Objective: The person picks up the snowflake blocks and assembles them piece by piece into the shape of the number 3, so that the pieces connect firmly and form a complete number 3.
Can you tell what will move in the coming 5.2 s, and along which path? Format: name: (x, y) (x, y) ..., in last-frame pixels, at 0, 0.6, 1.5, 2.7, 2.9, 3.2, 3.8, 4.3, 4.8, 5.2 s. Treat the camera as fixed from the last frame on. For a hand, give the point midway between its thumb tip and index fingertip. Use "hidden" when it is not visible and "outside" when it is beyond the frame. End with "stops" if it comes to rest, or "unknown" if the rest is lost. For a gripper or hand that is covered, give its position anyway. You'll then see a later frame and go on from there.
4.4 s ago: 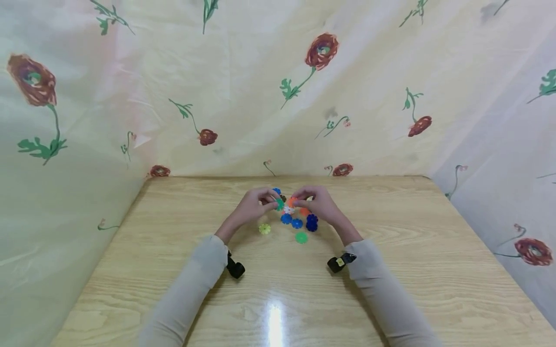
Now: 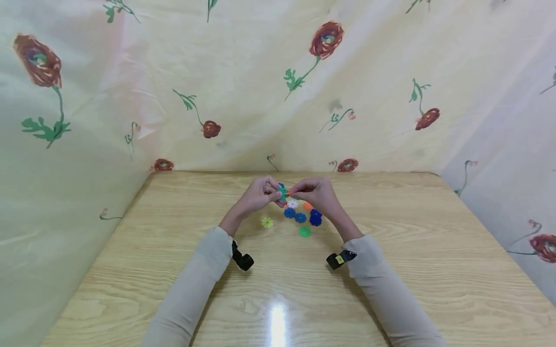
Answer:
teal green snowflake block: (282, 193) (279, 192) (280, 192) (272, 188) (272, 187) (273, 186) (274, 186) (274, 189) (272, 188) (268, 188)
light green snowflake block: (304, 231) (304, 231) (299, 226) (293, 189) (293, 188) (292, 186) (292, 186) (290, 186) (288, 186) (284, 186)
right hand: (299, 193) (304, 203) (307, 229) (302, 187) (302, 187) (302, 186) (302, 186) (300, 186) (298, 185) (295, 187)

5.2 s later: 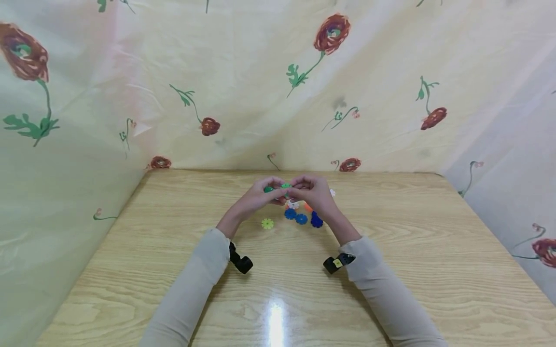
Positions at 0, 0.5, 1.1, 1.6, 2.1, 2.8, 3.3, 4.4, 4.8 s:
light green snowflake block: (286, 187) (281, 184) (278, 183) (280, 180) (284, 175) (286, 180) (287, 183) (287, 182) (284, 179)
yellow snowflake block: (268, 224) (268, 224) (267, 225) (281, 219) (295, 190) (296, 182) (294, 183) (292, 181) (290, 179)
left hand: (296, 189) (288, 184) (285, 182) (288, 179) (293, 171) (294, 176) (294, 181) (296, 179) (294, 176)
right hand: (297, 188) (291, 208) (275, 225) (289, 220) (304, 190) (305, 181) (304, 183) (302, 181) (301, 179)

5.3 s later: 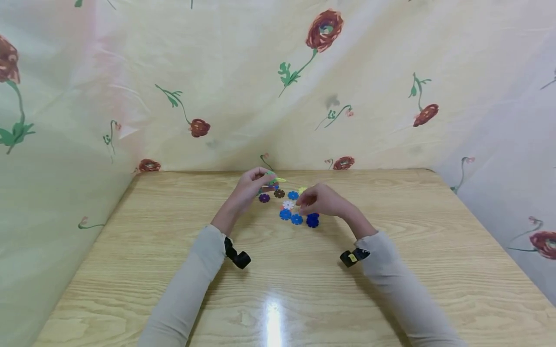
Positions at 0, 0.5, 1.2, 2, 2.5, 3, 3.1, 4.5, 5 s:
blue snowflake block: (296, 220) (296, 221) (296, 199) (291, 183) (290, 185) (290, 184) (290, 185) (290, 181) (291, 179)
right hand: (307, 209) (305, 222) (305, 197) (303, 182) (301, 183) (301, 182) (301, 182) (301, 179) (303, 175)

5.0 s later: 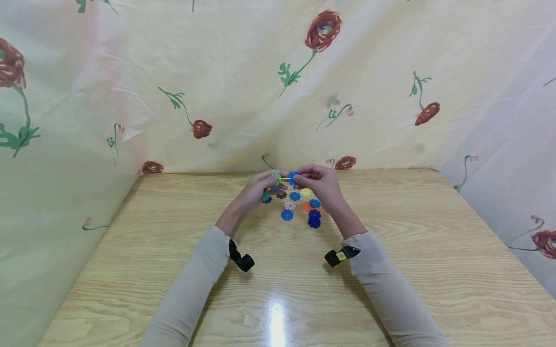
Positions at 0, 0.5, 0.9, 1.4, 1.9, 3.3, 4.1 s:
teal green snowflake block: (265, 196) (263, 206) stops
light green snowflake block: (275, 177) (271, 184) (268, 184) (265, 183) (264, 182) (264, 187) (265, 188)
blue snowflake block: (292, 178) (289, 182) (287, 182) (284, 182) (283, 182) (279, 176) (278, 176)
navy snowflake block: (314, 223) (314, 223) (314, 223) (314, 223) (314, 223) (291, 181) (288, 178)
right hand: (304, 175) (301, 179) (299, 180) (300, 188) (315, 215) (301, 179) (297, 177)

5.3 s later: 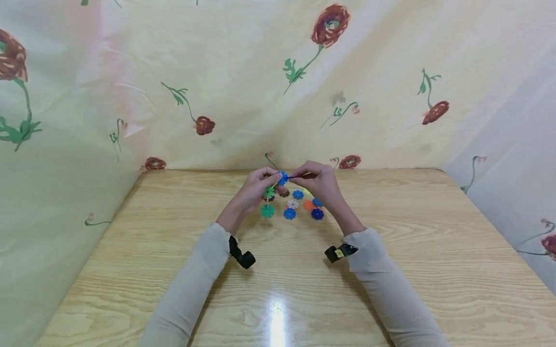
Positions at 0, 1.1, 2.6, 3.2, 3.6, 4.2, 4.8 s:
navy snowflake block: (317, 214) (317, 214) (309, 190) (297, 178) (294, 180) stops
right hand: (300, 177) (301, 180) (318, 189) (308, 175) (305, 176) stops

